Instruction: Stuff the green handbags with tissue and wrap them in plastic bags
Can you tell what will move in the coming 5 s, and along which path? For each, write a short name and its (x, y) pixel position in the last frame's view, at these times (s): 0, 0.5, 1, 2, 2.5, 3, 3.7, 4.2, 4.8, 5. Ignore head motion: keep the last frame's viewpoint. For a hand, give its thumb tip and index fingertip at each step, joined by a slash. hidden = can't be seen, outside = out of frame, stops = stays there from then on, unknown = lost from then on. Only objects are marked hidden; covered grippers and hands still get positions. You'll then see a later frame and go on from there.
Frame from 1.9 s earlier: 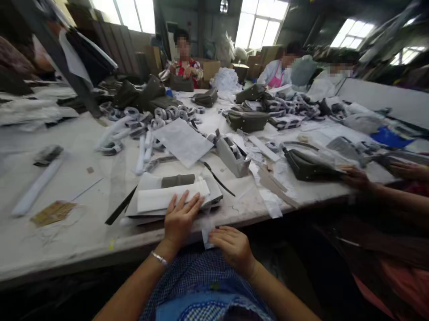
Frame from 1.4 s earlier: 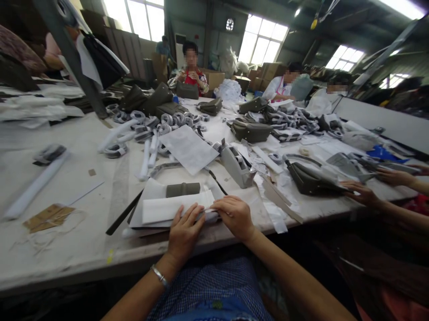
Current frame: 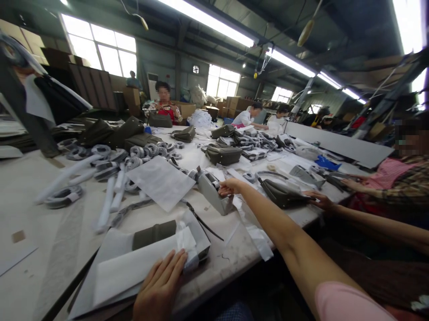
green handbag with white padding: (144, 259) (146, 260) (144, 262) (145, 262) (143, 262) (147, 260) (145, 262) (161, 247) (158, 246) (157, 246)
left hand: (176, 273)/(186, 255) (175, 275)/(186, 256) (176, 274)/(185, 256) (178, 271)/(185, 257) (175, 278)/(187, 262) (176, 279)/(188, 261) (177, 276)/(188, 261) (145, 284)/(161, 257) (141, 290)/(146, 266) (142, 297)/(147, 272)

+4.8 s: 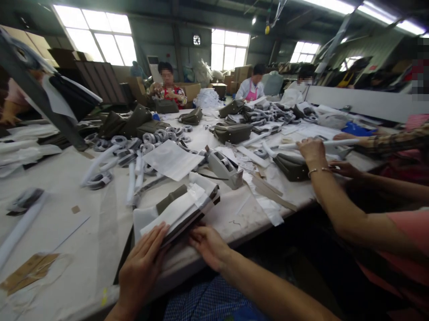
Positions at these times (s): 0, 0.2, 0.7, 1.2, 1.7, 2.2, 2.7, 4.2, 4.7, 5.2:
green handbag with white padding: (176, 212) (175, 212) (176, 211) (176, 210) (176, 211) (170, 208) (167, 201) (192, 224) (194, 222) (201, 217)
white tissue strip: hidden (267, 205) (267, 205) (272, 214) (240, 259) (217, 267) (217, 267) (178, 197) (164, 195) (187, 241)
left hand: (167, 242)/(168, 225) (168, 247)/(168, 229) (167, 242)/(174, 226) (168, 242)/(174, 225) (169, 243)/(173, 225) (160, 241)/(152, 225) (151, 238)/(139, 224) (187, 255)/(200, 240) (187, 255)/(200, 239) (187, 257)/(182, 243)
right hand: (194, 233)/(196, 221) (177, 245)/(176, 227) (240, 218)/(233, 212) (268, 203)/(266, 205) (242, 256)/(239, 258) (206, 241)/(207, 214) (202, 224)/(206, 203) (170, 190)/(174, 192) (157, 185)/(163, 183) (189, 242)/(179, 251)

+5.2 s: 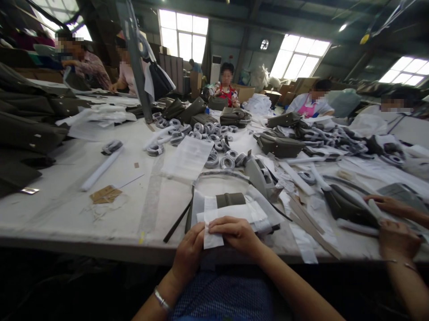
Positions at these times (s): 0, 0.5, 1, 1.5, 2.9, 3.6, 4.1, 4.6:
white tissue strip: (212, 228) (213, 224) (212, 231) (212, 228) (212, 238) (209, 260) (216, 270) (214, 232)
left hand: (210, 243)/(209, 228) (205, 239)/(218, 229) (206, 241)/(218, 231) (208, 241)/(218, 232) (209, 241)/(220, 227) (208, 240)/(220, 228) (207, 240)/(220, 229) (208, 241)/(217, 232)
right hand: (219, 230)/(209, 233) (224, 219)/(218, 216) (207, 201)/(209, 206) (219, 231)/(213, 217) (226, 255)/(217, 255) (218, 267)/(211, 267) (229, 283)/(219, 287) (225, 233)/(218, 237)

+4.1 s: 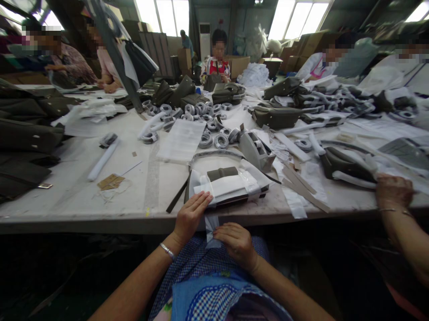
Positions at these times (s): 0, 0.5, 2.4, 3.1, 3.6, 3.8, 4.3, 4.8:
green handbag with white padding: (227, 185) (224, 185) (220, 183) (221, 182) (219, 184) (219, 184) (218, 189) (218, 188)
white tissue strip: (212, 230) (208, 200) (205, 190) (206, 190) (205, 191) (206, 193) (204, 200) (204, 198)
left hand: (203, 207)/(212, 197) (203, 208)/(211, 200) (199, 205)/(207, 193) (199, 206)/(207, 193) (199, 206)/(203, 192) (197, 206)/(203, 194) (196, 207)/(202, 193) (197, 206)/(205, 196)
right hand: (222, 237)/(214, 240) (216, 199)/(210, 202) (260, 134)/(260, 138) (272, 162)/(274, 167) (278, 171)/(276, 172) (247, 192)/(243, 194) (208, 196)/(209, 194) (205, 192)/(207, 187)

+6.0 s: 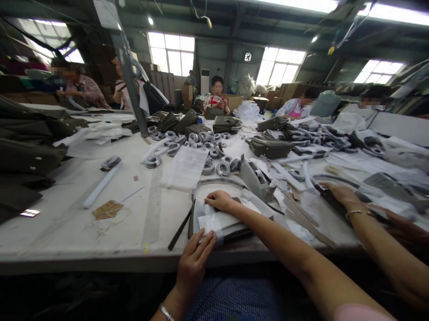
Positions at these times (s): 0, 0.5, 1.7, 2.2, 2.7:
green handbag with white padding: (228, 223) (228, 218) (218, 204) (210, 201) (219, 210)
white tissue strip: (214, 230) (210, 215) stops
coiled wrapped strap: hidden (224, 169) (226, 161) (234, 165) (246, 171)
left hand: (203, 250)/(217, 239) (191, 215)/(188, 208) (182, 181)/(193, 177) (181, 183)/(191, 177) (223, 169)/(228, 185)
right hand: (205, 201)/(206, 203) (258, 202)/(257, 202) (215, 171)/(216, 168) unknown

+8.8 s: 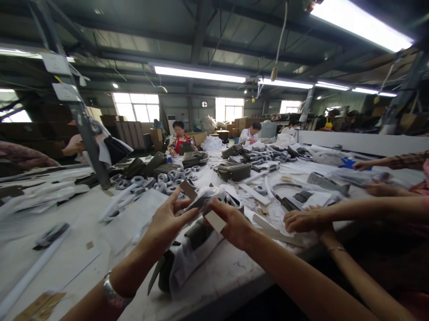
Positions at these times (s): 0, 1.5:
green handbag with white padding: (191, 248) (206, 239)
left hand: (200, 206)/(184, 187) (184, 216)/(189, 196)
right hand: (210, 198)/(204, 206) (195, 208)/(194, 210)

